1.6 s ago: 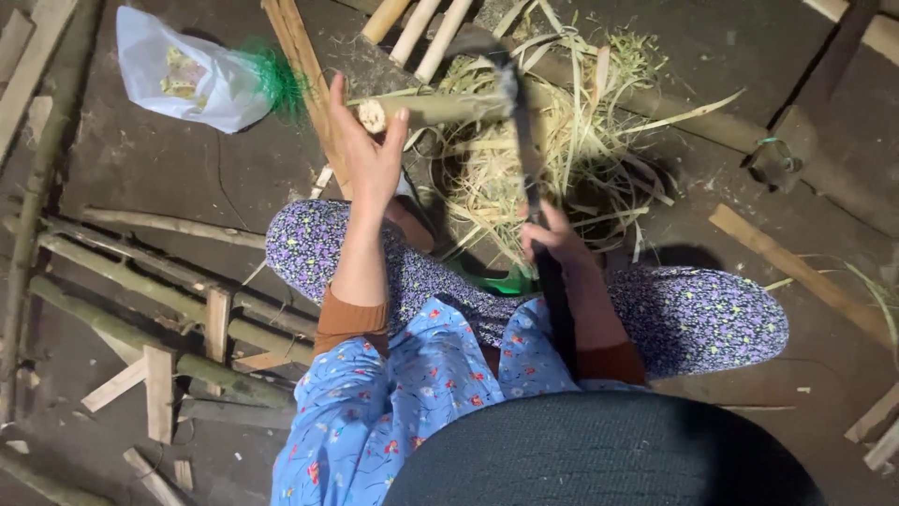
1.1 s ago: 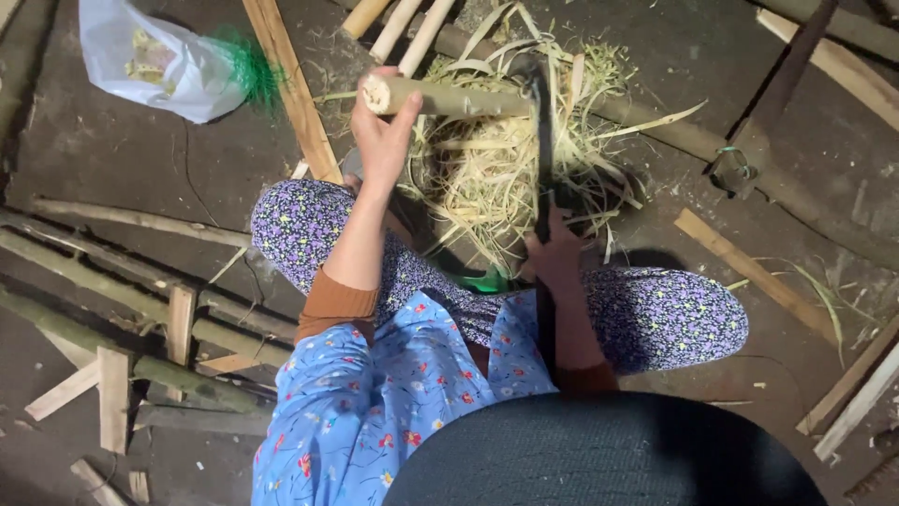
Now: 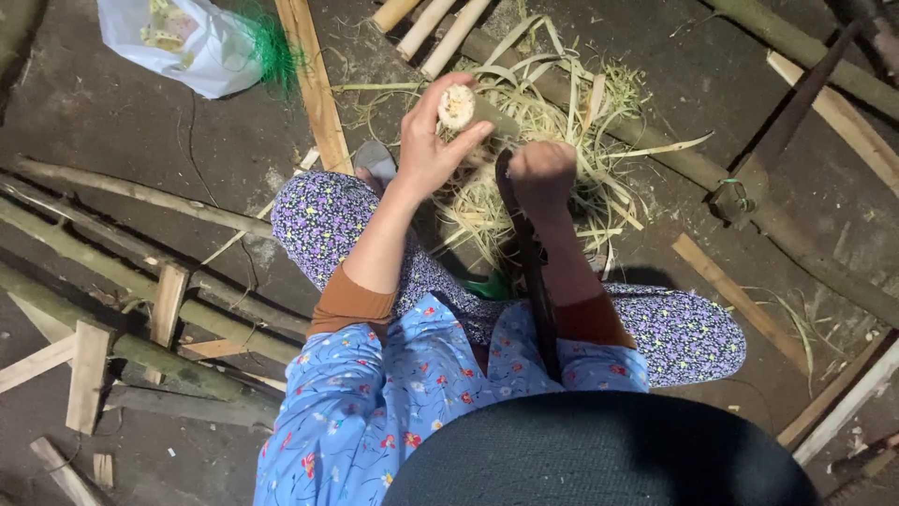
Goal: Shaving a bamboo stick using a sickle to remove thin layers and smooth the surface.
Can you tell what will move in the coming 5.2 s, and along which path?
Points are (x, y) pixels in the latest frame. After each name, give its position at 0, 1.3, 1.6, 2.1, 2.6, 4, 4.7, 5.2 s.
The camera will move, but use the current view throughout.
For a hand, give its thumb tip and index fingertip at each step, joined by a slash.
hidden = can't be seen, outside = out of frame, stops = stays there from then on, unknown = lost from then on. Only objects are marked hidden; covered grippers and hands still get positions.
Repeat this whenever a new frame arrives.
pale shaved bamboo stick: (478, 115) (497, 123) (485, 136) (506, 143) (511, 134) (517, 186) (555, 239) (559, 202)
dark long-handled sickle: (528, 256) (532, 248) (536, 246) (536, 246) (553, 283) stops
left hand: (490, 122)/(470, 78) (508, 141)/(497, 103) (473, 158)/(494, 133) (501, 172)/(519, 143) (533, 149)/(525, 122) (546, 218)/(537, 201) (557, 266)/(547, 274) (553, 232)/(544, 223)
right hand: (536, 149)/(529, 171) (531, 145)/(528, 142) (532, 158)/(539, 145) (529, 145)/(532, 143) (571, 177)/(585, 172) (532, 243)/(545, 212) (623, 230)/(645, 211) (645, 247)/(644, 225)

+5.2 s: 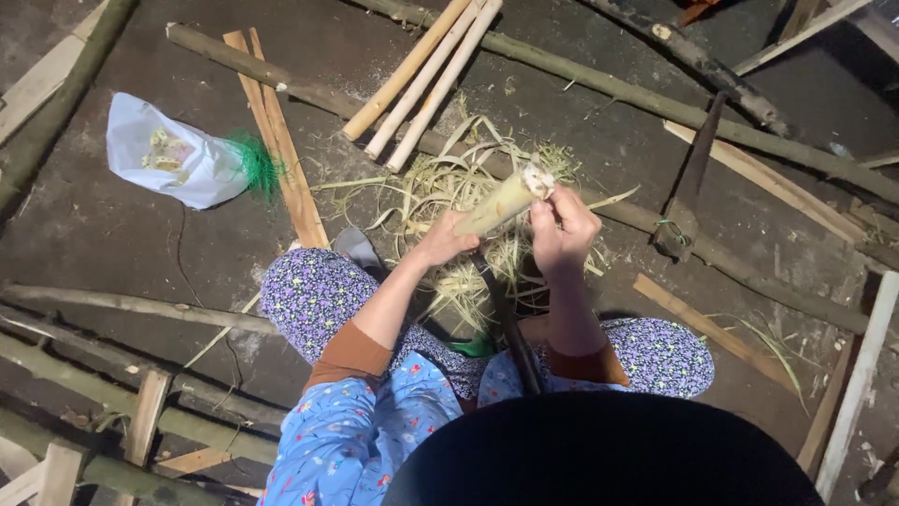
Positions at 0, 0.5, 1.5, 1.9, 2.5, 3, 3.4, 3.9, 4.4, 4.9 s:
pale shaved bamboo stick: (485, 216) (487, 214) (484, 212) (452, 193) (479, 199) (485, 205) (486, 207) (484, 209) (470, 189) (485, 202)
left hand: (485, 240)/(478, 237) (494, 241)/(484, 228) (492, 237)/(482, 226) (464, 205)/(459, 214) (492, 231)/(483, 217) (494, 230)/(480, 217) (494, 230)/(482, 219) (490, 236)/(478, 225) (477, 216)/(467, 216) (488, 233)/(480, 225)
right hand: (534, 196)/(533, 185) (540, 194)/(530, 195) (544, 192)/(541, 198) (601, 194)/(598, 193) (535, 180)/(543, 146) (542, 185)/(547, 157) (557, 184)/(560, 163) (542, 187)/(549, 193) (586, 184)/(581, 185) (540, 181)/(545, 180)

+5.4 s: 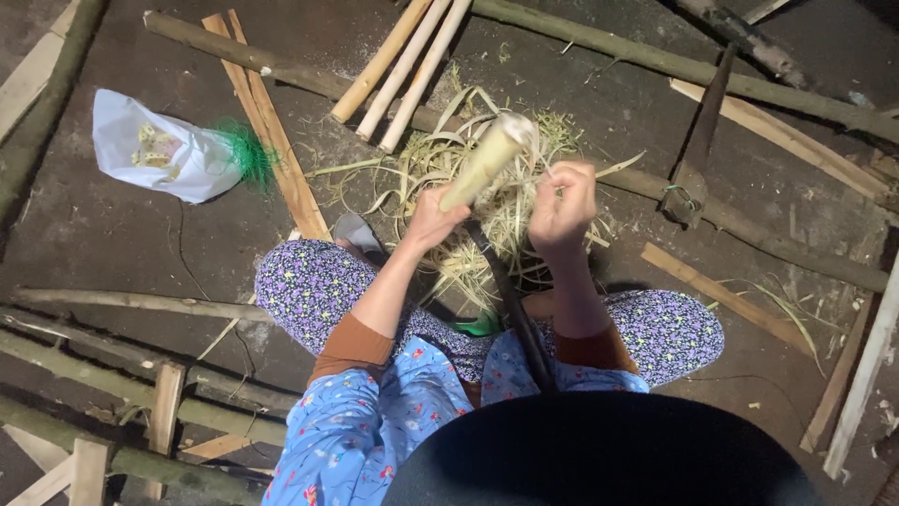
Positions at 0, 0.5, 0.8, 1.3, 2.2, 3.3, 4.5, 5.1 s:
pale shaved bamboo stick: (469, 180) (468, 181) (469, 186) (451, 176) (451, 177) (462, 186) (443, 191) (448, 185)
left hand: (481, 215)/(467, 209) (477, 211)/(463, 213) (483, 214)/(471, 209) (462, 200)/(452, 207) (445, 189)/(454, 203) (452, 206)/(458, 223) (423, 195)/(455, 209) (419, 197)/(460, 204)
right hand: (551, 172)/(544, 177) (514, 168)/(522, 151) (520, 161)/(518, 164) (568, 163)/(558, 166) (562, 164)/(554, 162) (509, 176)/(505, 173) (589, 181)/(583, 186) (453, 205)/(454, 201)

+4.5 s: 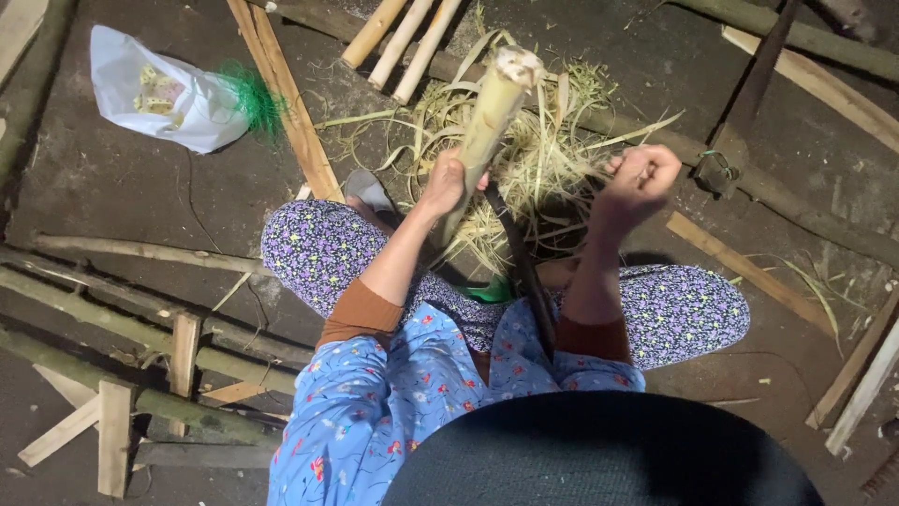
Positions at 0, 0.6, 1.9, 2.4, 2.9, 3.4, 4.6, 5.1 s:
left hand: (454, 156)/(487, 171) (450, 159)/(494, 167) (462, 136)/(494, 173) (448, 131)/(483, 166) (464, 139)/(495, 170) (455, 138)/(495, 182) (468, 147)/(492, 190) (463, 141)/(488, 179)
right hand: (646, 149)/(637, 153) (486, 166)/(487, 162) (491, 165)/(497, 160) (659, 136)/(645, 137) (487, 166)/(501, 154) (544, 139)/(547, 129) (543, 136)/(543, 132) (579, 148)/(573, 148)

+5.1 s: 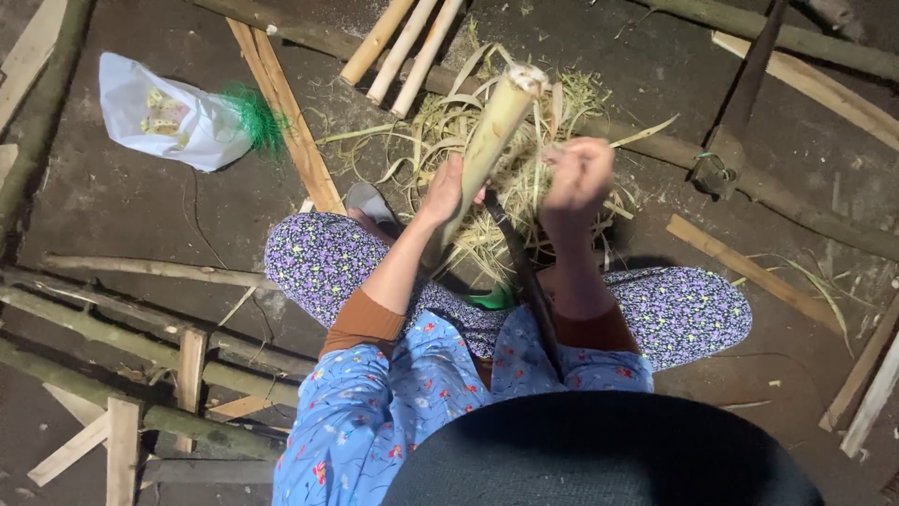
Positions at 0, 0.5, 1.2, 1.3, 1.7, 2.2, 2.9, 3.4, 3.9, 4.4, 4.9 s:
pale shaved bamboo stick: (480, 157) (482, 159) (480, 152) (481, 153) (511, 171) (571, 167) (413, 164) (390, 162) (325, 173) (336, 162) (320, 169)
dark long-handled sickle: (518, 259) (518, 259) (518, 259) (518, 259) (518, 259) (518, 259) (518, 259) (518, 259) (524, 250) (465, 238) (471, 241)
left hand: (458, 147)/(485, 183) (457, 149)/(487, 188) (454, 147)/(487, 185) (455, 150)/(484, 186) (495, 178)/(502, 172) (439, 135)/(415, 125) (289, 151)/(331, 139) (286, 166)/(339, 142) (278, 215)/(319, 159) (278, 179)/(314, 150) (229, 207)/(275, 176)
right hand: (570, 149)/(564, 149) (506, 151)/(516, 148) (575, 152)/(584, 107) (560, 158)/(555, 130) (490, 178)/(519, 153) (632, 178)/(652, 158) (537, 207)/(553, 187) (519, 205)/(520, 204) (509, 238)/(508, 230) (443, 251)/(453, 258) (463, 261)/(474, 272)

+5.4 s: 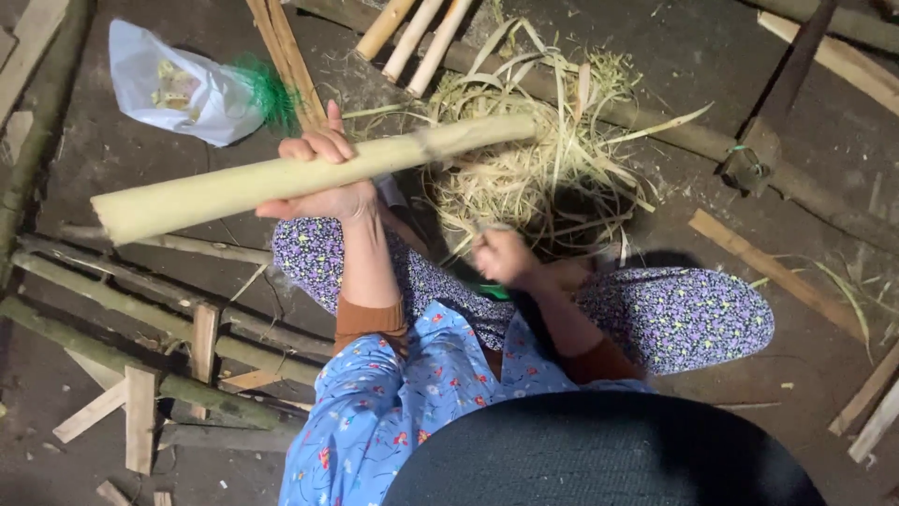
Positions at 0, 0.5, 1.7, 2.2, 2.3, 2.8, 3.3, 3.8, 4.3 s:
pale shaved bamboo stick: (323, 169) (307, 173) (535, 154) (548, 155) (541, 155) (529, 169) (513, 143) (514, 146) (522, 154)
dark long-handled sickle: (480, 242) (480, 241) (537, 264) stops
left hand: (257, 215)/(307, 163) (258, 221)/(307, 162) (385, 134)/(415, 130) (514, 177)/(504, 139) (519, 188)/(503, 117) (530, 196)/(530, 148) (520, 170)/(508, 129) (522, 171)/(509, 131) (528, 173)/(511, 140)
right hand: (475, 250)/(476, 255) (463, 248)/(480, 257) (642, 180)/(669, 138) (543, 155)/(556, 130) (530, 158)/(544, 134) (576, 144)/(567, 145) (555, 159)/(566, 138) (541, 153)/(544, 161) (532, 166)/(538, 144)

